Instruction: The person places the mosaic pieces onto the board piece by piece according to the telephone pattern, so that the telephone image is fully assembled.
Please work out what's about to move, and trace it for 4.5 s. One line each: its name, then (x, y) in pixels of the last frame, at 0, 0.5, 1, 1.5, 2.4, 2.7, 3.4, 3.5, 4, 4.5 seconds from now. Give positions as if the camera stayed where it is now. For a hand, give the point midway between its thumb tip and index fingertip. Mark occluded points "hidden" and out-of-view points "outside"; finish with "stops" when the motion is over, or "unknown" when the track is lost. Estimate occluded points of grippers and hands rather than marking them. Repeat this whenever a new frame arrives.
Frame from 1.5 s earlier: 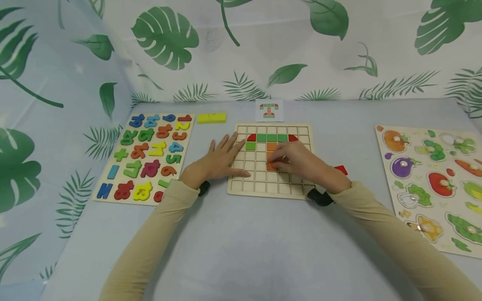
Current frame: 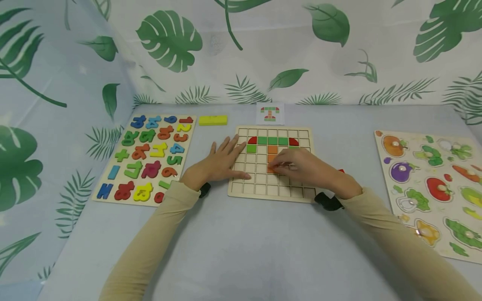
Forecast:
red quarter-circle tile: (341, 171) (341, 171) (341, 171) (340, 171) (334, 161) (313, 165) (292, 171) (289, 169) (283, 167) (284, 170)
right hand: (282, 170) (317, 165) (344, 174) (347, 174) (337, 167) (319, 168) (296, 177) (294, 176) (289, 168) (290, 168)

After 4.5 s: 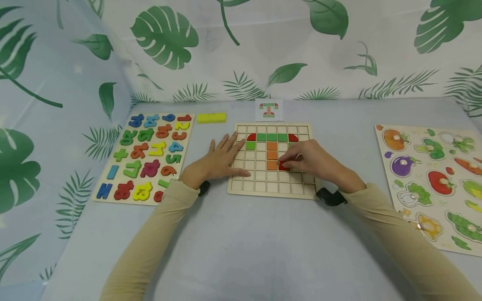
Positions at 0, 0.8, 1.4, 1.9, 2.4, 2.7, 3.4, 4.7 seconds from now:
red quarter-circle tile: (341, 178) (341, 178) (341, 178) (341, 178) (340, 177) (341, 177) (342, 177) (262, 166)
right hand: (289, 164) (289, 165) (309, 162) (341, 169) (345, 176) (345, 178) (345, 179) (269, 165)

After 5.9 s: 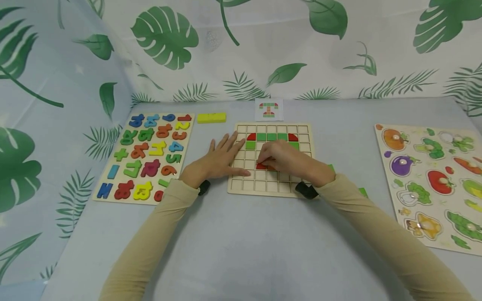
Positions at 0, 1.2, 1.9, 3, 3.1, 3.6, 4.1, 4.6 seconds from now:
green square tile: (331, 168) (331, 168) (331, 168) (329, 170) (329, 169) (303, 153) (268, 155) (262, 174)
right hand: (267, 165) (301, 157) (333, 167) (333, 172) (333, 170) (310, 156) (278, 155) (268, 172)

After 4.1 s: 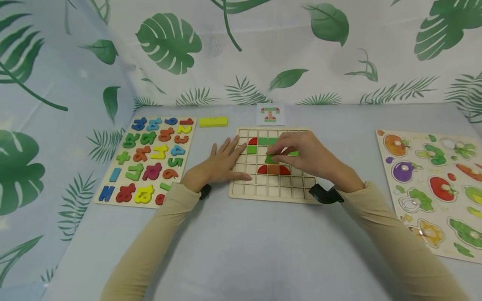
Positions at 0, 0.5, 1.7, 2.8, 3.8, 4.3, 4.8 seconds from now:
green square tile: (270, 160) (263, 179) stops
green square tile: (348, 197) (348, 197) (348, 197) (348, 197) (347, 196) (337, 192) (295, 171)
right hand: (279, 159) (270, 176) (267, 179) (332, 183) (350, 200) (340, 193) (303, 173)

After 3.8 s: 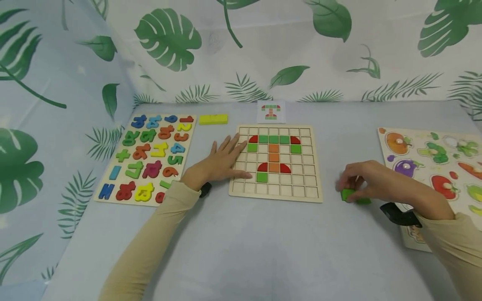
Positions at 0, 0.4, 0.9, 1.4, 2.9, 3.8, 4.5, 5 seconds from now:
green square tile: (348, 195) (338, 190) (296, 169) (276, 173) (273, 179) stops
right hand: (351, 198) (341, 192) (304, 171) (283, 173) (280, 179) (282, 180) (332, 185) (362, 202)

